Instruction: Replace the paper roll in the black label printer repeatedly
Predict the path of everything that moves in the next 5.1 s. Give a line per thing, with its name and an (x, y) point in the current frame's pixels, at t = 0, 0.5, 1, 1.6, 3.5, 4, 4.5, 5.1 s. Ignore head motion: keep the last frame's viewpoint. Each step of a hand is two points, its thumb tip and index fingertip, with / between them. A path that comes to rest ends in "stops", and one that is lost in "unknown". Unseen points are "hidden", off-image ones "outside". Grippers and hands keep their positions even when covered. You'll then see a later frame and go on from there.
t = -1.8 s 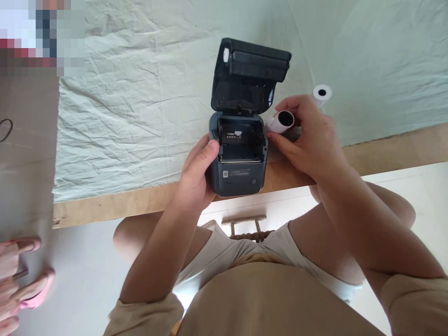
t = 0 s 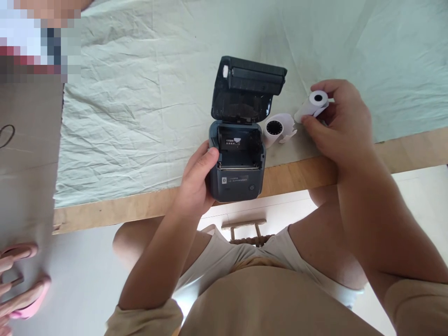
white paper roll with narrow core: (312, 105) (310, 111) (309, 112) (322, 98) (287, 130) (249, 147) (243, 154) (240, 158)
left hand: (216, 138)/(229, 149) (211, 138)/(232, 145) (212, 141)/(230, 146) (212, 140)/(231, 146) (218, 139)/(231, 145) (218, 140)/(228, 149) (221, 139)/(226, 147) (248, 170)/(226, 139)
right hand: (303, 123)/(304, 93) (302, 126)/(300, 104) (297, 127)/(300, 101) (306, 113)/(323, 82) (272, 157)/(274, 118) (258, 147)/(251, 151) (249, 155)/(254, 167) (274, 138)/(284, 83)

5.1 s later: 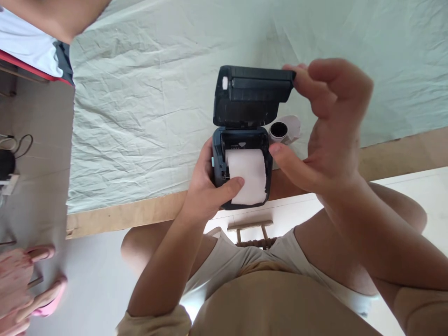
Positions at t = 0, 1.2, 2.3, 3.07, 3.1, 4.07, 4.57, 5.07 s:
white paper roll with narrow core: (245, 162) hidden hidden (245, 156) (245, 156) (308, 115) (335, 97) (319, 100)
left hand: (253, 175)/(230, 143) (233, 147)/(230, 142) (222, 141)/(225, 157) (218, 139)/(224, 154) (219, 140)/(224, 154) (208, 138)/(225, 142) (206, 139)/(226, 146) (204, 138)/(226, 144)
right hand: (279, 141)/(289, 86) (251, 156)/(290, 177) (250, 170)/(292, 175) (288, 113)/(281, 127) (284, 116)/(274, 132) unknown

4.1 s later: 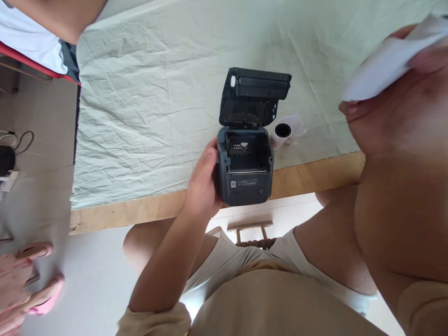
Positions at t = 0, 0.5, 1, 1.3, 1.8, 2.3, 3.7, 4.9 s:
thin paper roll with wide black core: (281, 134) (281, 134) (281, 134) (281, 134) (280, 131) (310, 116) (247, 160) hidden
white paper roll with narrow core: (310, 116) (336, 100) (321, 103) stops
left hand: (214, 136)/(229, 142) (212, 137)/(230, 145) (210, 136)/(230, 143) (210, 136)/(229, 143) (211, 137)/(228, 150) (222, 140)/(235, 141) (245, 154)/(234, 146) (249, 153)/(240, 146)

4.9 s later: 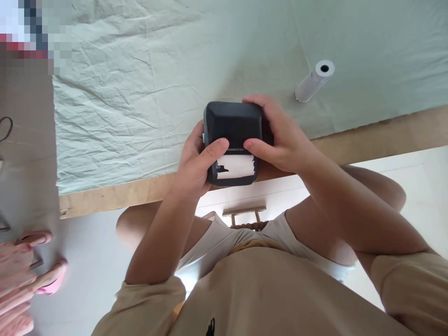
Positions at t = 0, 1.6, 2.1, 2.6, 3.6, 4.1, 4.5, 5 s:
thin paper roll with wide black core: hidden (239, 142) (240, 136) (419, 39) (367, 62) stops
white paper roll with narrow core: (315, 80) (315, 80) (315, 80) (315, 80) (312, 82) (306, 103) (237, 119) (228, 137)
left hand: (233, 130)/(227, 125) (207, 117)/(220, 129) (227, 109)/(224, 130) (214, 112)/(224, 128) (216, 111)/(230, 125) unknown

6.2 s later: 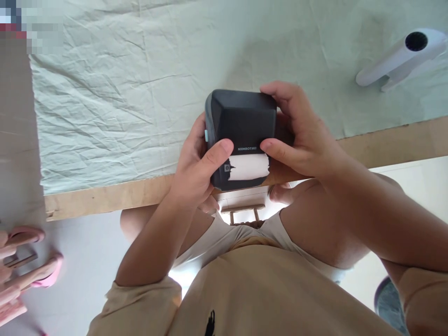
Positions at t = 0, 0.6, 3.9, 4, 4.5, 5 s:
thin paper roll with wide black core: (393, 60) (393, 60) (264, 118) (259, 119) (240, 140) (241, 144)
left hand: (236, 124)/(231, 115) (201, 103)/(221, 128) (241, 130)/(232, 125) (240, 131)/(231, 125) (225, 128)/(228, 128) (246, 157)/(223, 117)
right hand: (255, 146)/(250, 96) (247, 160)/(252, 102) (264, 130)/(243, 111) (263, 128)/(237, 117) (243, 156)/(240, 173) (277, 128)/(302, 46)

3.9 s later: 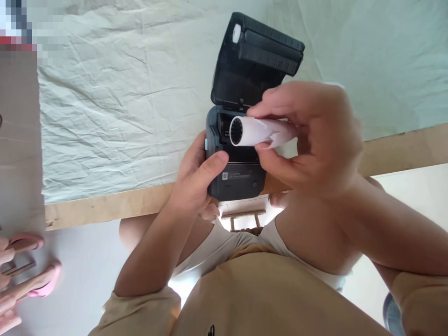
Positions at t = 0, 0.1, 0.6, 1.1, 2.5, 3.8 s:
thin paper roll with wide black core: (260, 132) (256, 133) (241, 152) (241, 155) hidden (431, 54)
left hand: (238, 144)/(230, 135) (238, 145)/(230, 136) (223, 142)/(226, 139) (244, 168)/(222, 128) (205, 132)/(216, 149) (210, 125)/(225, 142)
right hand: (261, 142)/(241, 125) (260, 139)/(235, 131) (241, 168)/(239, 185) (274, 140)/(295, 65) (257, 169)/(249, 118) (361, 54)/(359, 48)

